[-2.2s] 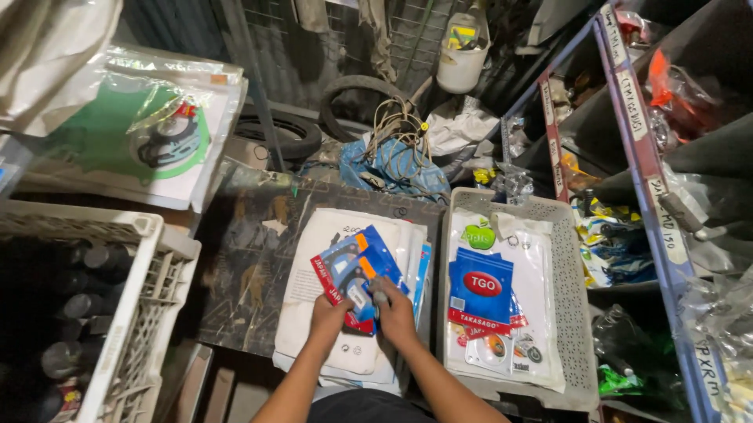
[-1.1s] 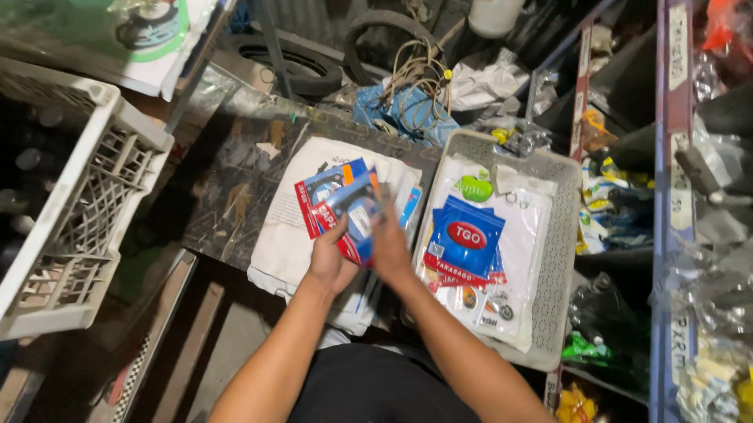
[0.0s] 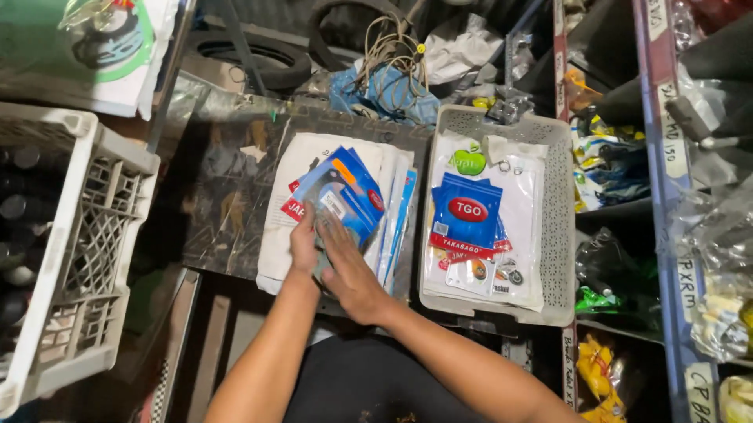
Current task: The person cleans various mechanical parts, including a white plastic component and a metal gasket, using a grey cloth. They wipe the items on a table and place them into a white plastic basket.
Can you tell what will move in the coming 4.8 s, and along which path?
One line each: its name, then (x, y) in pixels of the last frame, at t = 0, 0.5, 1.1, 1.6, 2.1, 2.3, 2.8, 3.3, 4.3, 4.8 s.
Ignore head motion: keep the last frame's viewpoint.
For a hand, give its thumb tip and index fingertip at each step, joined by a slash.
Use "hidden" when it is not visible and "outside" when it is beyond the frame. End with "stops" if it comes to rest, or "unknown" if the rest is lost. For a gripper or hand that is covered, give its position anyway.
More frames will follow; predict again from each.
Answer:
blue and red TGO gasket packet: (344, 200) (356, 209) (366, 212) (346, 216) (326, 208) (347, 195) (344, 211) (339, 184) (350, 215) (310, 180)
grey cloth: (321, 253) (399, 195) (378, 227) (375, 203) (395, 183) (291, 173) (342, 162) (342, 174) (347, 138) (341, 196)
left hand: (303, 200)/(322, 200) (326, 206)/(354, 197) (309, 194)/(356, 191) (310, 193)/(312, 195) (296, 178)/(303, 176) (302, 168)/(319, 175) (314, 174)/(341, 177) (296, 162)/(326, 162) (332, 213)/(347, 210) (295, 181)/(297, 165)
right hand: (319, 271)/(319, 223) (399, 210)/(402, 180) (359, 230)/(367, 221) (366, 208)/(373, 182) (387, 212)/(397, 191) (284, 197)/(299, 159) (340, 171)/(352, 143) (353, 181)/(358, 148) (350, 150)/(352, 126) (333, 218)/(337, 177)

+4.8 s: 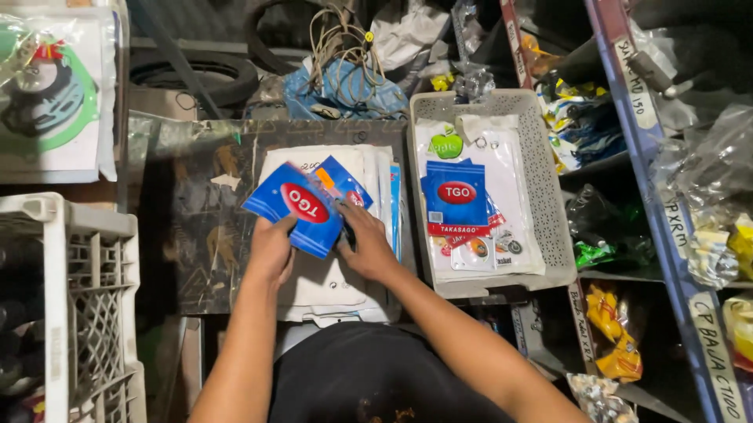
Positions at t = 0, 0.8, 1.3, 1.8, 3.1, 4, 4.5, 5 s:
blue and red TGO gasket packet: (299, 207) (469, 199) (459, 205) stops
blue and red TGO gasket packet: (337, 188) (337, 188) (337, 188) (337, 188) (321, 242) (331, 234) (327, 234) (325, 227)
grey cloth: (345, 223) (363, 216) (343, 228) (306, 248) (302, 232) (289, 269) (292, 275) (317, 244)
left hand: (294, 219)/(290, 201) (433, 221)/(434, 209) (339, 251)/(341, 241) (290, 234)/(278, 237) (303, 274)/(298, 255) (342, 325)/(328, 290) (343, 320)/(332, 287) (331, 307)/(325, 274)
right hand: (341, 245)/(335, 205) (504, 219)/(521, 205) (367, 249)/(355, 223) (322, 256)/(318, 252) (317, 241)/(306, 221) (304, 282)/(294, 247) (313, 285)/(298, 281) (328, 266)/(328, 249)

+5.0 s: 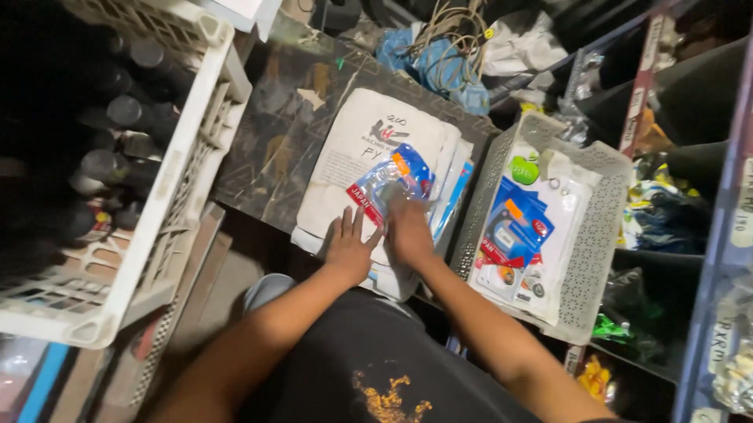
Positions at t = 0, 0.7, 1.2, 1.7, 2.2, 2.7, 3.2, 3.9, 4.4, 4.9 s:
blue and red TGO gasket packet: (392, 186) (385, 189) (392, 178) (387, 184) (396, 198) (377, 194) (384, 198) (382, 194) (384, 185) (385, 187)
grey cloth: (392, 196) (399, 187) (366, 194) (430, 160) (450, 176) (400, 180) (358, 175) (374, 191) (368, 200) (403, 183)
left hand: (371, 260)/(378, 228) (365, 244)/(373, 225) (360, 248)/(372, 230) (370, 256)/(379, 223) (384, 204)/(385, 199) (358, 253)/(369, 232) (366, 270)/(371, 241) (358, 260)/(369, 232) (363, 242)/(364, 224) (361, 211)/(352, 191)
right hand: (389, 222)/(393, 207) (389, 208)/(398, 182) (366, 218)/(354, 198) (422, 173)/(433, 158) (450, 169)/(454, 161) (405, 192)/(409, 169) (373, 208)/(357, 187) (390, 215)/(382, 190) (378, 229)/(374, 206) (389, 218)/(397, 196)

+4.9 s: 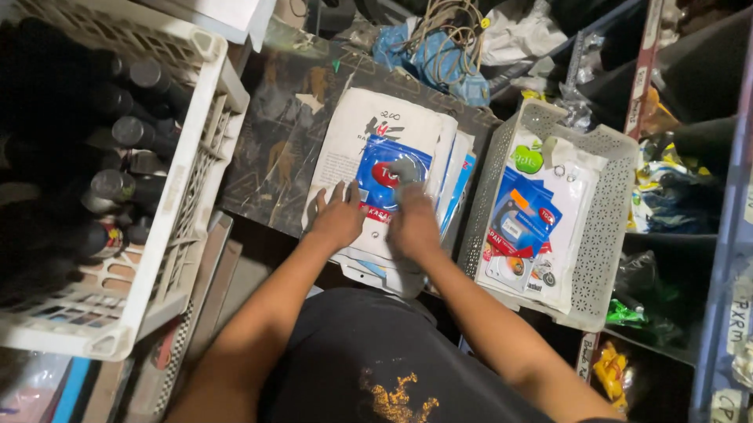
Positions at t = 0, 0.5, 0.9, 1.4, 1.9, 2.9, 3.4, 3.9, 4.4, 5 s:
blue and red TGO gasket packet: (391, 182) (388, 177) (387, 170) (398, 204) (437, 198) (526, 227) stops
grey cloth: (407, 176) (381, 153) (377, 157) (414, 204) (451, 231) (619, 253) (548, 215) (435, 198) (443, 195) (502, 190)
large gasket kit pack with white back: (376, 174) (376, 174) (376, 174) (376, 174) (376, 174) (376, 174) (376, 174) (378, 162) (406, 116) (386, 167)
left hand: (368, 208)/(357, 189) (362, 200)/(354, 192) (353, 219)/(363, 191) (380, 183)/(362, 173) (459, 210)/(466, 198) (524, 221)/(525, 215) (409, 221)/(399, 205) (338, 185)/(314, 173) (379, 133)/(372, 126) (385, 226)/(391, 212)
right hand: (396, 213)/(402, 190) (391, 185)/(390, 165) (381, 197)/(380, 169) (422, 210)/(431, 198) (454, 216)/(449, 206) (608, 248)/(617, 241) (572, 203)/(545, 193) (425, 213)/(430, 187) (449, 199)/(447, 178) (515, 194)/(522, 176)

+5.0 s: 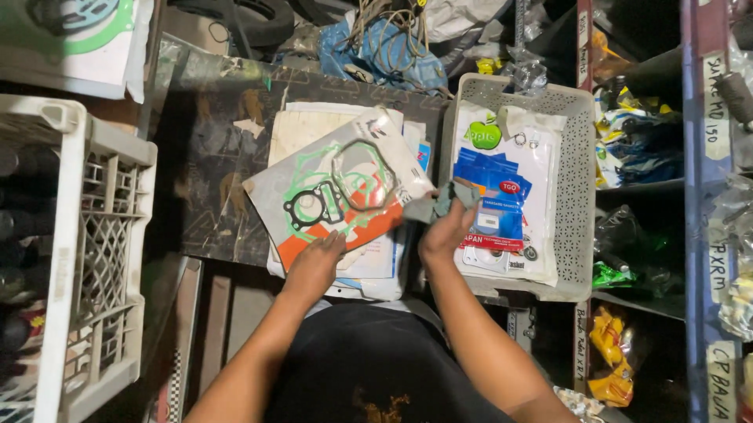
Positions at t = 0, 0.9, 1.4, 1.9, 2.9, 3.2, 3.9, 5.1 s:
grey cloth: (442, 201) (340, 164) (337, 172) (336, 203) (381, 167) (351, 155) (372, 159) (383, 137)
left hand: (340, 256)/(344, 239) (340, 249)/(332, 200) (333, 247)/(328, 205) (334, 248)/(327, 209) (335, 247)/(329, 197) (332, 236)/(334, 190) (340, 211)/(341, 205) (348, 203)/(344, 200)
right hand: (455, 202)/(459, 183) (337, 194)/(335, 163) (336, 200)/(331, 180) (351, 228)/(347, 208) (369, 195)/(362, 178) (342, 186)/(330, 171) (368, 163)/(378, 159) (375, 158)/(367, 133)

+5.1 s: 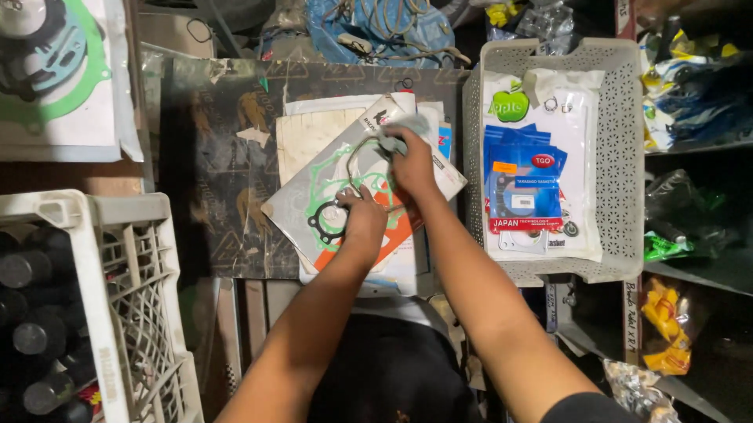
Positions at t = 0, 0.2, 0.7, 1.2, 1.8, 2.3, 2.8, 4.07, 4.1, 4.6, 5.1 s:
grey cloth: (402, 132) (431, 178) (409, 137) (426, 202) (429, 230) (429, 234) (419, 260) (395, 261) (398, 244) (383, 267) (388, 264)
large gasket kit pack with white back: (360, 188) (359, 184) (365, 187) (366, 193) (368, 193) (369, 203) (362, 230) (340, 207) (340, 205) (336, 200) (331, 207)
left hand: (374, 209)/(368, 204) (374, 206)/(368, 202) (400, 247)/(372, 201) (384, 234)/(374, 209) (396, 248)/(372, 201) (407, 265)/(375, 208) (362, 238)/(342, 227) (369, 256)/(355, 207) (368, 256)/(354, 207) (374, 233)/(351, 205) (385, 241)/(343, 208)
right hand: (396, 156)/(384, 131) (418, 197)/(419, 171) (399, 158)/(394, 133) (414, 226)/(412, 202) (400, 257)/(420, 220) (429, 257)/(419, 234) (421, 270)/(411, 255) (405, 278)/(401, 264) (410, 264)/(410, 254) (387, 285)/(388, 247) (387, 276)/(395, 266)

